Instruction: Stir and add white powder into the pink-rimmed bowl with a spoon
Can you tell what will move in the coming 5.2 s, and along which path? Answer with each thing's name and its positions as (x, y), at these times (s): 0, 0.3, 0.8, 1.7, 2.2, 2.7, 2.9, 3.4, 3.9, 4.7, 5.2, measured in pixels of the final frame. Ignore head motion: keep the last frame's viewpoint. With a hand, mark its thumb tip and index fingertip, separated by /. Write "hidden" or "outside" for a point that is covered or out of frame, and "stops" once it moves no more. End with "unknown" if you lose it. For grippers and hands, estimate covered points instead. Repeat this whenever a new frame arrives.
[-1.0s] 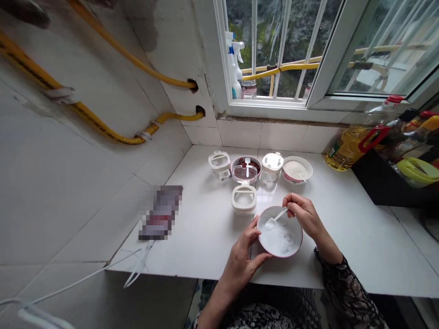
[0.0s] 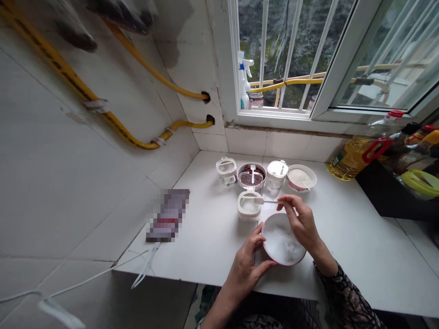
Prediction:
small white plastic spoon: (266, 201) (286, 220) (282, 224) (283, 219) (262, 205) (281, 221) (276, 230) (280, 226) (279, 224) (268, 200) (279, 208)
right hand: (284, 202)/(277, 202) (298, 206)/(293, 208) (289, 214)/(283, 219) (293, 207)/(290, 208) (275, 207)/(268, 210) (290, 212)/(284, 217) (283, 220)/(278, 228) (290, 215)/(285, 220) (289, 212)/(286, 214) (283, 199)/(279, 199) (292, 205)/(288, 206)

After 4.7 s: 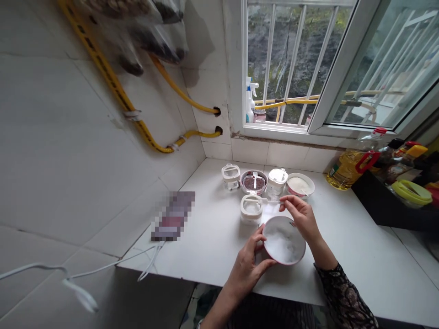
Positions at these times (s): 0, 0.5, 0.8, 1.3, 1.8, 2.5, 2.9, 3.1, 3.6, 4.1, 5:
small white plastic spoon: (269, 202) (279, 210) (277, 226) (279, 226) (280, 224) (263, 203) (278, 214) (279, 230) (279, 229) (277, 236) (279, 214)
right hand: (283, 201)/(280, 202) (291, 206)/(288, 208) (285, 219)/(281, 226) (290, 217)/(287, 221) (292, 215)/(290, 218) (278, 207)/(272, 208) (292, 209)/(287, 212) (286, 221)/(285, 228) (290, 219)/(288, 225) (285, 227)/(284, 235) (290, 209)/(288, 212)

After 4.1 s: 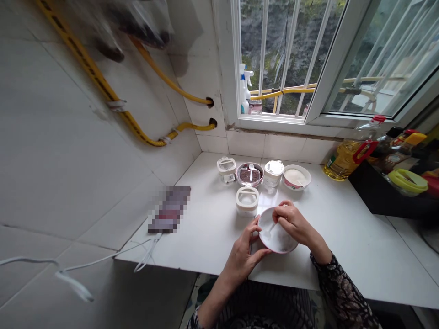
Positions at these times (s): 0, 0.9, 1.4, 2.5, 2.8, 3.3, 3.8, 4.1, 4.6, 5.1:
small white plastic spoon: (272, 227) (274, 205) (260, 194) (275, 218) (275, 217) (276, 217) (270, 200) (255, 198) (246, 197) (251, 195)
left hand: (268, 248)/(262, 233) (269, 248)/(262, 233) (271, 250)/(262, 232) (269, 249)/(261, 233) (269, 249)/(261, 233) (269, 249)/(261, 233) (270, 249)/(262, 233) (271, 249)/(263, 233) (271, 250)/(264, 223) (272, 250)/(265, 227)
right hand: (280, 218)/(278, 225) (285, 200)/(283, 202) (276, 201)/(270, 204) (288, 209)/(286, 215) (286, 209)/(285, 216) (286, 208)/(285, 216) (284, 195)/(281, 198) (271, 198)/(261, 204) (255, 195)/(248, 203) (265, 193)/(254, 202)

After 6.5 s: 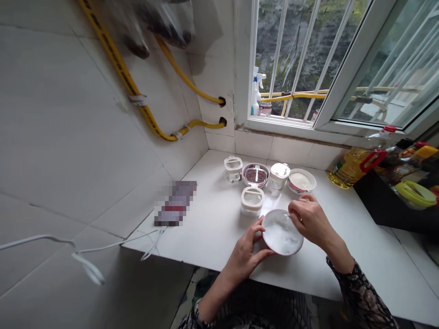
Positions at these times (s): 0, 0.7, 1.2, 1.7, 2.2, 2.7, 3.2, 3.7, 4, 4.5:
small white plastic spoon: (287, 216) (276, 225) (273, 223) (281, 219) (272, 230) (274, 223) (277, 227) (282, 221) (275, 204) (266, 199)
right hand: (292, 209)/(291, 218) (285, 224)/(279, 231) (285, 228)/(280, 236) (288, 220)/(282, 225) (282, 228)/(277, 233) (282, 216)/(277, 220) (284, 219)/(280, 225) (293, 211)/(290, 213) (288, 200)/(284, 201) (278, 204)/(270, 205)

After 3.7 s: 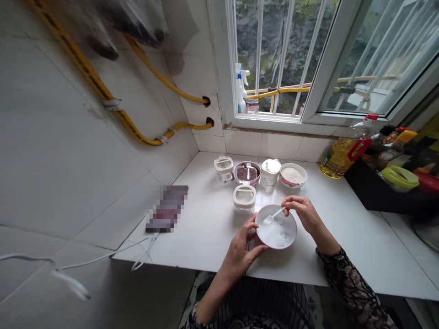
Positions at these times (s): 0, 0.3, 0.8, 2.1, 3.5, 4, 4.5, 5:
small white plastic spoon: (274, 216) (267, 199) (257, 196) (267, 220) (272, 208) (268, 200) (254, 196) (271, 211)
right hand: (284, 204)/(282, 207) (279, 194)/(276, 196) (269, 199)/(261, 201) (277, 211)/(272, 217) (283, 201)/(280, 202) (280, 198)/(277, 198) (267, 200)/(259, 202) (278, 207)/(274, 211)

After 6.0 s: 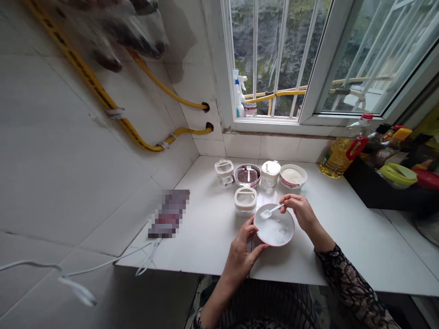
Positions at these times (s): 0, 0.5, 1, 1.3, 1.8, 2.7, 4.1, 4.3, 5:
small white plastic spoon: (272, 210) (272, 209) (255, 196) (265, 195) (272, 214) (271, 208) (271, 215) (272, 214) (267, 201)
right hand: (284, 203)/(279, 203) (283, 200)/(280, 202) (268, 198)/(263, 199) (279, 198)/(273, 198) (278, 207)/(274, 213) (283, 200)/(279, 201) (280, 206)/(275, 210) (283, 203)/(279, 206) (277, 197)/(274, 198)

